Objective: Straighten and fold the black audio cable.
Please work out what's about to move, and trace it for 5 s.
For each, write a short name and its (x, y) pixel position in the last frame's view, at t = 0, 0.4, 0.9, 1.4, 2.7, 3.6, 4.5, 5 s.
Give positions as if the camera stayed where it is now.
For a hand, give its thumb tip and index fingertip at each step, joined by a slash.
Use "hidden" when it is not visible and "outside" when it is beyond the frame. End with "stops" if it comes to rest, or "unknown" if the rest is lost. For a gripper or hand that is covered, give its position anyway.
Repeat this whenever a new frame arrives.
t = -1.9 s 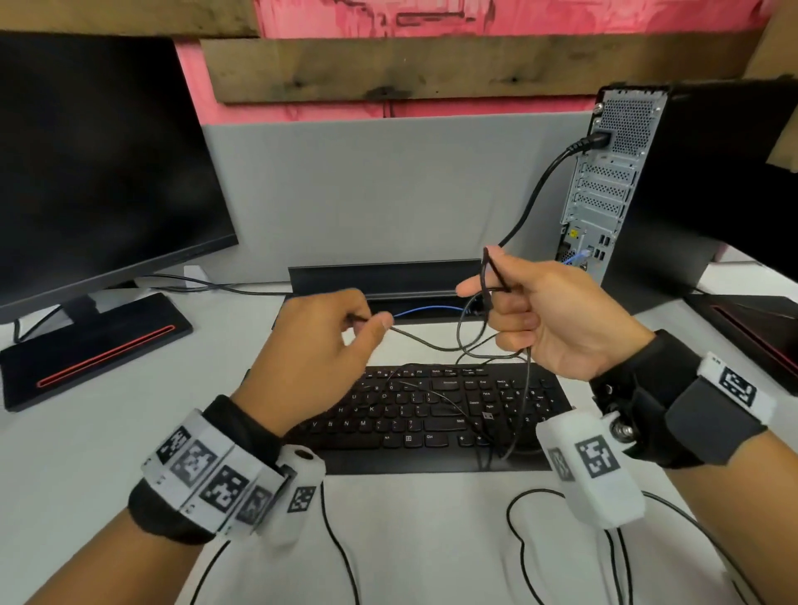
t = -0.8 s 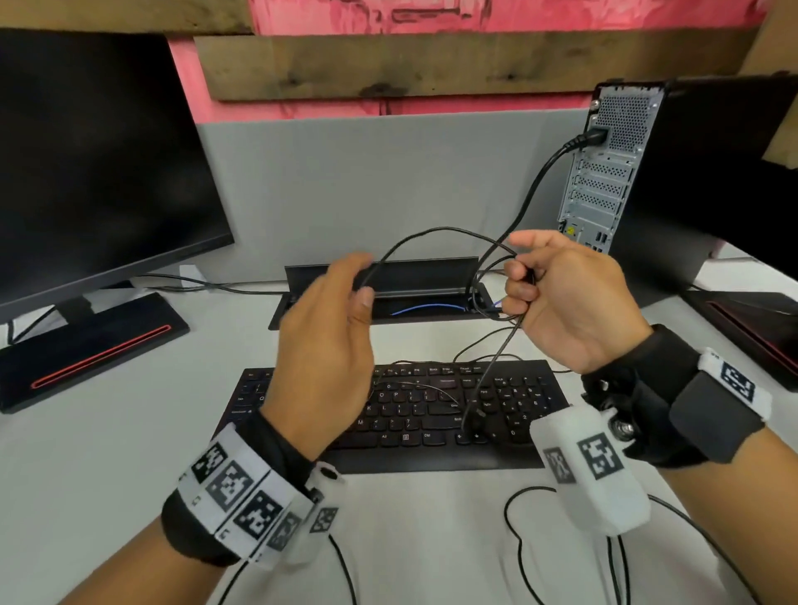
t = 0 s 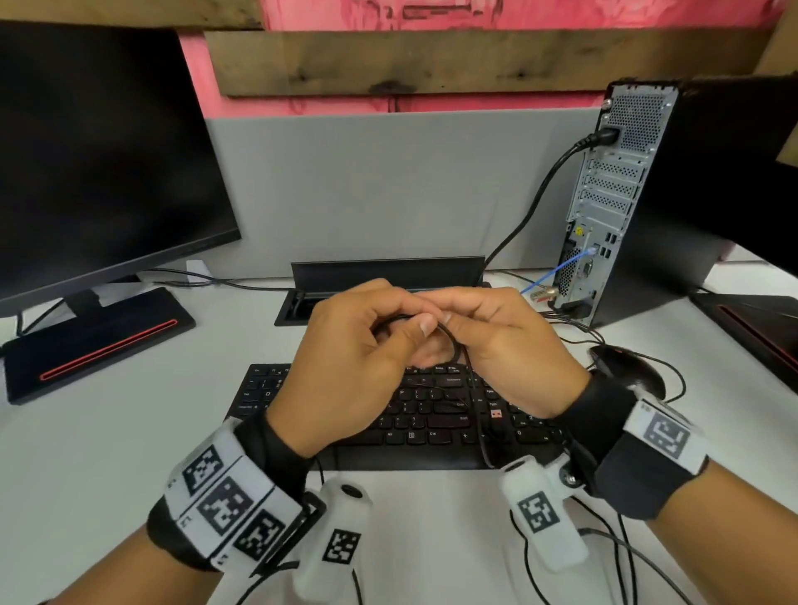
thin black cable: (456, 349) (424, 327) (517, 290) (459, 351) (499, 298) (429, 331) (498, 296) (475, 259)
left hand: (426, 315)/(443, 313) (420, 312)/(415, 324) (337, 281)/(342, 302) (448, 364)/(461, 370) (338, 298)/(339, 319) (416, 311)/(399, 312) (350, 290)/(353, 314) (426, 350)/(428, 368)
right hand: (435, 314)/(400, 304) (441, 309)/(415, 300) (539, 247)/(519, 255) (449, 292)/(424, 264) (535, 247)/(522, 255) (441, 308)/(410, 311) (540, 245)/(502, 240) (526, 232)/(507, 219)

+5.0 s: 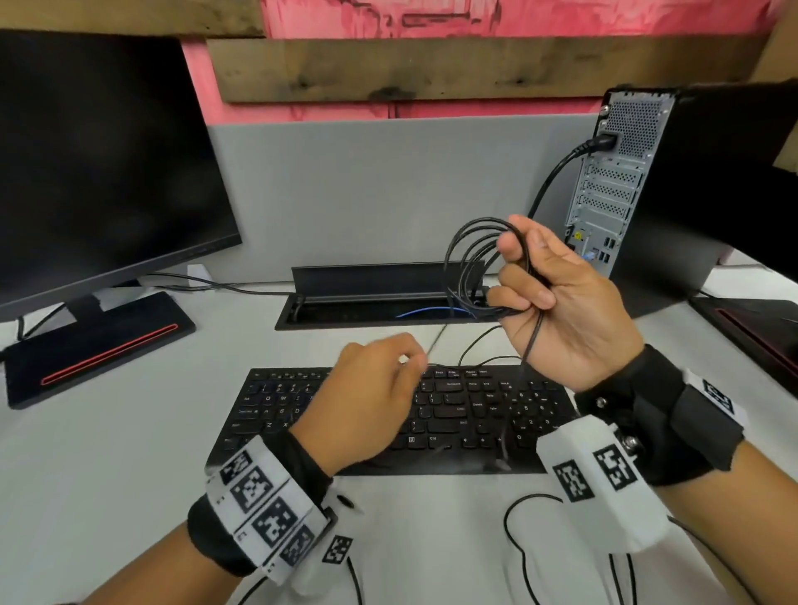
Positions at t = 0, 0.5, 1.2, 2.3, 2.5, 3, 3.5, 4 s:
thin black cable: (474, 264) (449, 284) (446, 292) (428, 346) (485, 310) (488, 315) (416, 345) (471, 339)
left hand: (426, 354)/(428, 373) (431, 345)/(416, 382) (380, 328)/(356, 363) (414, 330)/(399, 338) (332, 287)/(330, 314) (469, 396)/(467, 413) (433, 344)/(413, 336) (430, 342)/(451, 302)
right hand: (525, 238)/(505, 225) (476, 274)/(455, 257) (498, 251)/(468, 226) (439, 311)/(415, 321) (510, 262)/(493, 259) (481, 258)/(458, 239) (433, 321)/(408, 338) (486, 300)/(473, 292)

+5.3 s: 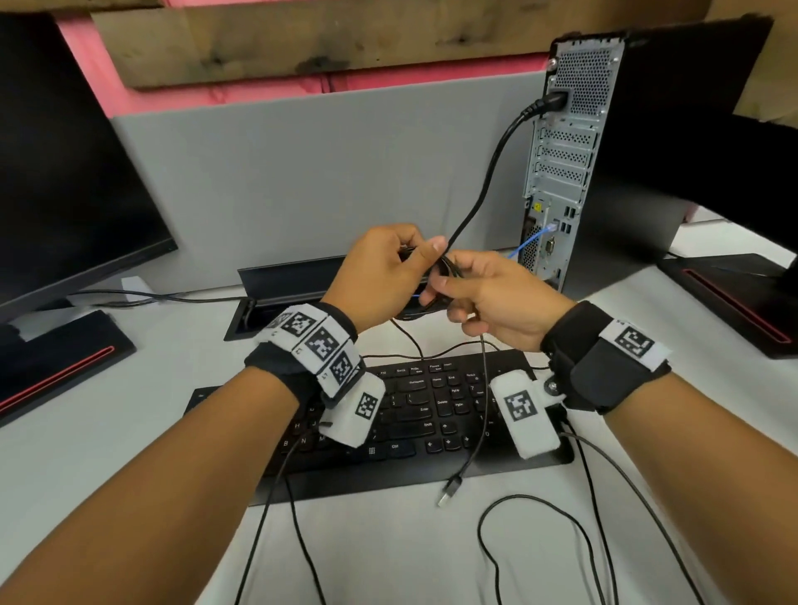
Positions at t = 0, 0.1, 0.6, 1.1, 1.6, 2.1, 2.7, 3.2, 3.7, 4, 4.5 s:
thin black cable: (430, 277) (431, 277) (431, 266) (415, 237) (428, 240) (457, 242) (452, 238) (430, 237) (427, 261) (400, 235) (378, 211)
left hand: (440, 237)/(423, 271) (440, 236)/(423, 267) (399, 234)/(426, 253) (373, 229)/(391, 236) (417, 198)/(408, 239) (455, 219)/(444, 244) (416, 203)/(448, 229) (393, 223)/(394, 222) (421, 232)/(419, 245) (375, 229)/(376, 228) (354, 203)/(354, 206)
right hand: (433, 281)/(427, 281) (437, 274)/(432, 281) (453, 244)/(448, 262) (480, 249)/(475, 263) (528, 192)/(517, 206) (562, 143)/(544, 154) (542, 149)/(519, 163) (466, 291)/(460, 308) (496, 287)/(494, 300) (507, 281)/(505, 297) (573, 220)/(590, 256)

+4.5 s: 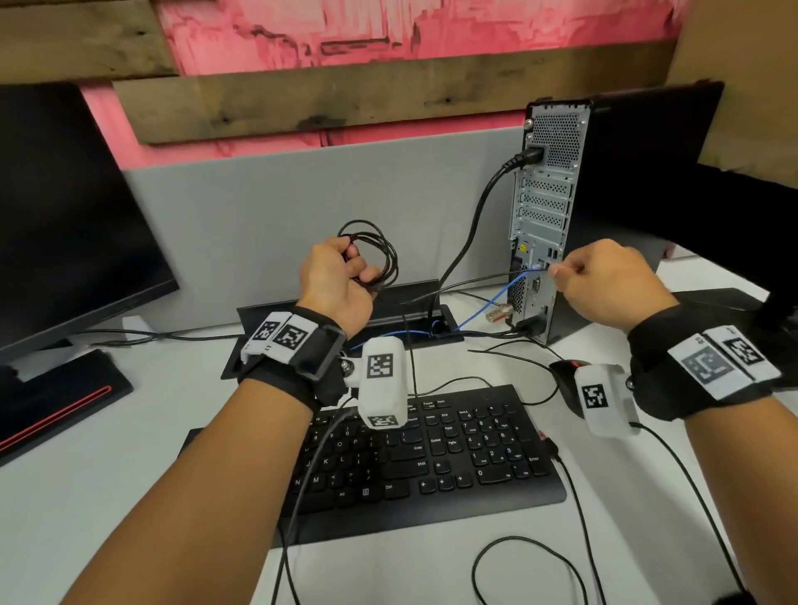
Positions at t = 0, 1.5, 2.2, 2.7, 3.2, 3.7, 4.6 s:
thin black cable: (372, 256) (391, 283) (371, 299) (404, 293) (396, 300) (429, 294) (362, 290)
left hand: (349, 248)/(349, 252) (362, 250)/(365, 274) (342, 272)/(348, 295) (379, 272)/(387, 289) (365, 286)/(389, 298) (396, 272)/(402, 299) (325, 261)/(331, 284)
right hand: (555, 262)/(571, 296) (503, 266)/(509, 299) (502, 228)/(501, 246) (445, 261)/(445, 259) (427, 288)/(428, 293) (436, 305)/(431, 267) (582, 237)/(585, 265)

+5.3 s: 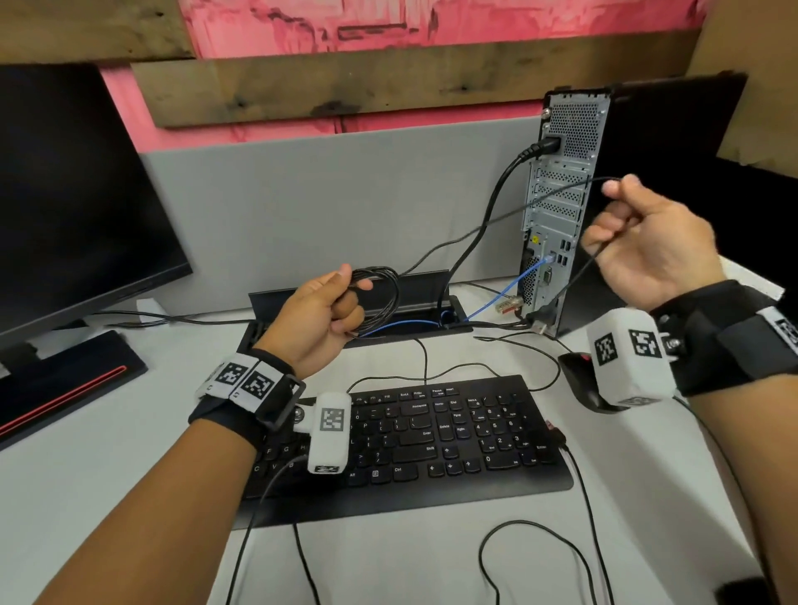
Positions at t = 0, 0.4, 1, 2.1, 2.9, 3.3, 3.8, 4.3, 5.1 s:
thin black cable: (378, 296) (395, 282) (427, 274) (371, 262) (405, 253) (412, 234) (442, 252) (433, 241) (364, 257)
left hand: (346, 269)/(369, 287) (362, 268)/(390, 270) (391, 262)/(423, 260) (330, 256)/(354, 253) (373, 231)/(389, 249) (379, 197)/(382, 221) (413, 215)/(420, 242) (393, 211)/(397, 225) (336, 221)/(333, 240)
right hand: (621, 180)/(611, 189) (517, 200)/(506, 194) (457, 246)/(467, 251) (574, 264)/(562, 283) (553, 205)/(524, 207) (544, 175)/(526, 189) (471, 238)/(462, 235) (476, 245)/(464, 222) (542, 262)/(572, 298)

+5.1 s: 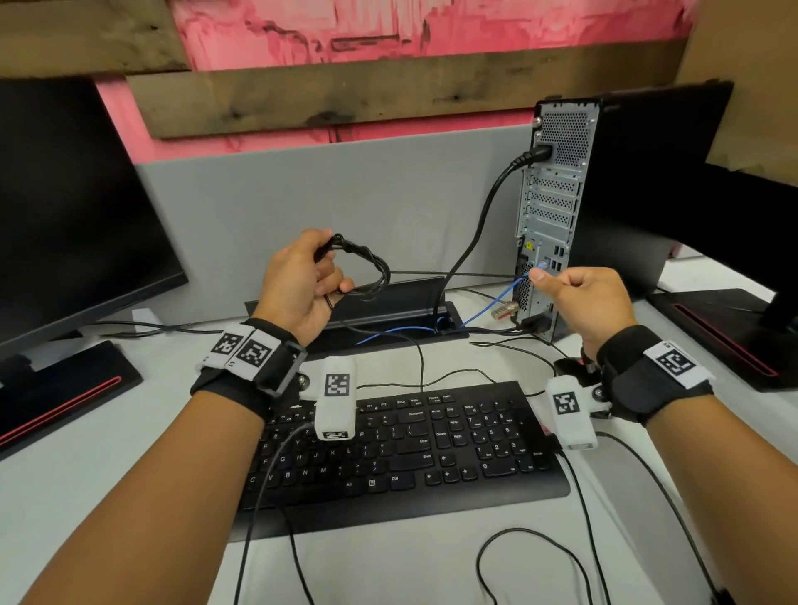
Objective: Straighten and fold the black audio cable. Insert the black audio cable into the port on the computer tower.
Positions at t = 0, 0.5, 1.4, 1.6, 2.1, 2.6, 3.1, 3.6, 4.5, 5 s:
thin black cable: (359, 266) (373, 294) (398, 274) (387, 272) (399, 308) (424, 317) (425, 346) (512, 309) (542, 269) (544, 270)
left hand: (331, 230)/(328, 249) (356, 266)/(361, 274) (392, 265)/(375, 268) (377, 257)/(361, 262) (403, 285)/(409, 291) (428, 294)/(407, 314) (448, 290)/(434, 304) (581, 242)/(561, 272) (541, 262)/(542, 265) (541, 266)/(542, 271)
right hand: (536, 268)/(567, 304) (545, 263)/(575, 302) (539, 240)/(537, 261) (561, 231)/(556, 248) (563, 235)/(558, 246) (570, 226)/(565, 237) (569, 250)/(552, 247) (554, 257)/(564, 232) (577, 145)/(602, 82) (567, 151)/(596, 88)

